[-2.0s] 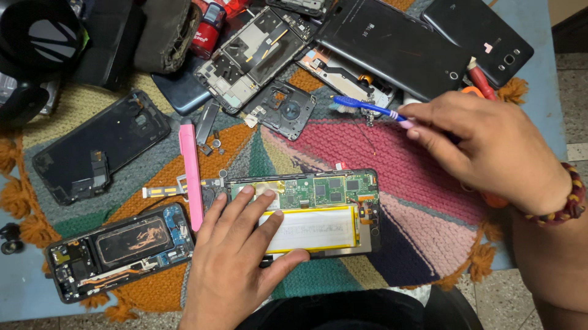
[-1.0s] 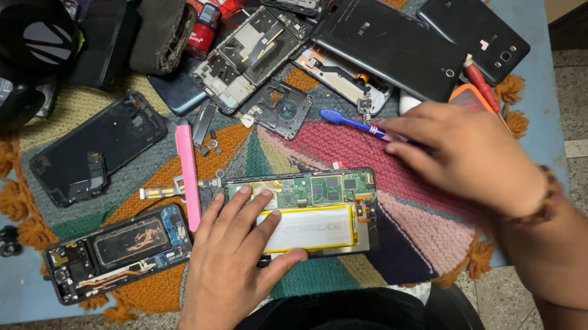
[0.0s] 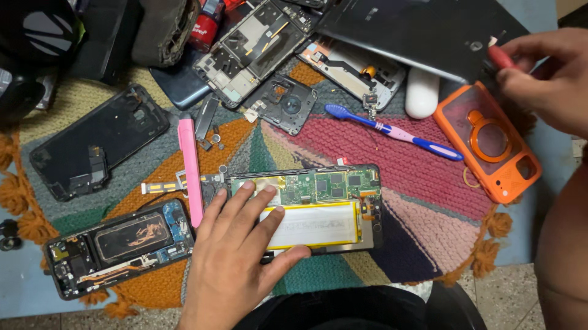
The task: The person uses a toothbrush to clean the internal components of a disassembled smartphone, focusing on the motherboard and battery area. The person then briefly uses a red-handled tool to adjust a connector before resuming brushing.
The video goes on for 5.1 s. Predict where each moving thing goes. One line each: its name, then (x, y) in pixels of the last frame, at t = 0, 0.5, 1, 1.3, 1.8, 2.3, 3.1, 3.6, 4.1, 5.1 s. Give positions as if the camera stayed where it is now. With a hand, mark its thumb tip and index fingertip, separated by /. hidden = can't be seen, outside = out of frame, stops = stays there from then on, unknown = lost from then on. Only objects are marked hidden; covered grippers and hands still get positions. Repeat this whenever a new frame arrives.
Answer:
red-handled screwdriver: (502, 60) (481, 121) (545, 46) (440, 120) (378, 178) (373, 182) (372, 189) (377, 207) (361, 207) (357, 201)
black tablet back cover: (413, 29) (403, 57) (407, 49) stops
right hand: (497, 79)/(498, 54) (500, 134)/(482, 117) (540, 71)/(539, 53) (446, 130)/(446, 121) (360, 190)/(374, 186) (352, 194)/(369, 194) (351, 200)/(369, 200) (350, 211)/(361, 212) (349, 216)/(355, 215) (353, 215)/(353, 207)

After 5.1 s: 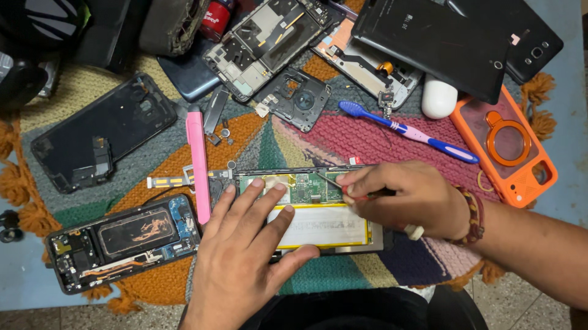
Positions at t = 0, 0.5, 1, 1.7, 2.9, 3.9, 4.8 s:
blue and pink toothbrush: (409, 132) (409, 132) (409, 132) (409, 132) (401, 116) (368, 175) (357, 180)
red-handled screwdriver: (369, 202) (410, 191) (374, 214) (385, 151) (404, 95) stops
right hand: (361, 214)/(362, 206) (376, 184)/(389, 181) (349, 206)/(338, 187) (378, 142)/(371, 107) (407, 134)/(412, 118) (422, 182)/(389, 169) (416, 187)/(372, 181)

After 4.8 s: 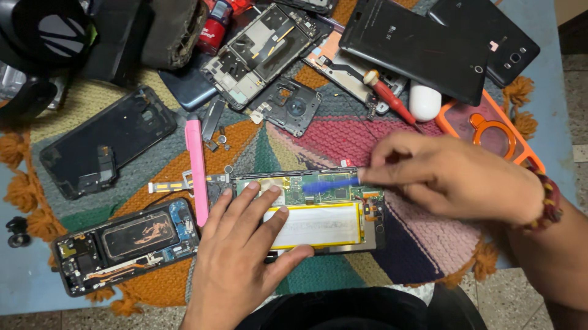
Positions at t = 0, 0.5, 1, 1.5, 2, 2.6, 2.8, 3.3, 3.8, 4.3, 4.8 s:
blue and pink toothbrush: (351, 182) (344, 177) (353, 183) (353, 177) (346, 177) (354, 185) (343, 185) (335, 172) (327, 183) (332, 176) (336, 176)
right hand: (410, 188)/(368, 184) (396, 188)/(357, 175) (402, 188)/(360, 179) (406, 189)/(363, 180) (404, 185)/(364, 174) (409, 188)/(368, 179) (405, 194)/(361, 186) (383, 192)/(346, 180) (373, 200)/(334, 189) (379, 199)/(336, 184) (381, 195)/(344, 182)

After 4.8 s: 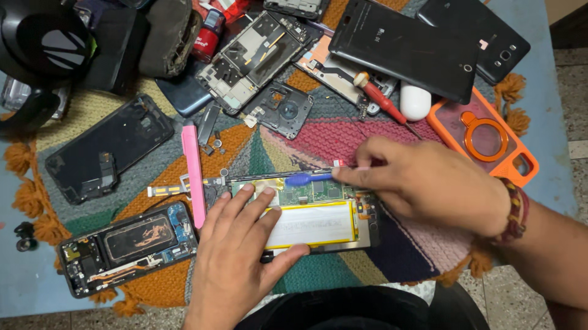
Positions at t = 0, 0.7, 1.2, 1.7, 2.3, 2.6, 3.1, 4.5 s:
blue and pink toothbrush: (329, 176) (328, 196) (327, 190) (338, 194) (343, 184) (339, 181) (354, 180) (373, 183)
left hand: (304, 250)/(275, 210) (304, 251)/(275, 210) (303, 250)/(276, 209) (303, 250)/(275, 209) (302, 245)/(285, 200) (307, 252)/(283, 198) (315, 255)/(287, 201) (314, 257)/(288, 208)
right hand: (374, 194)/(336, 182) (372, 201)/(330, 191) (377, 200)/(338, 189) (388, 202)/(343, 191) (384, 200)/(340, 186) (388, 197)/(342, 181) (397, 194)/(351, 179) (423, 191)/(383, 181)

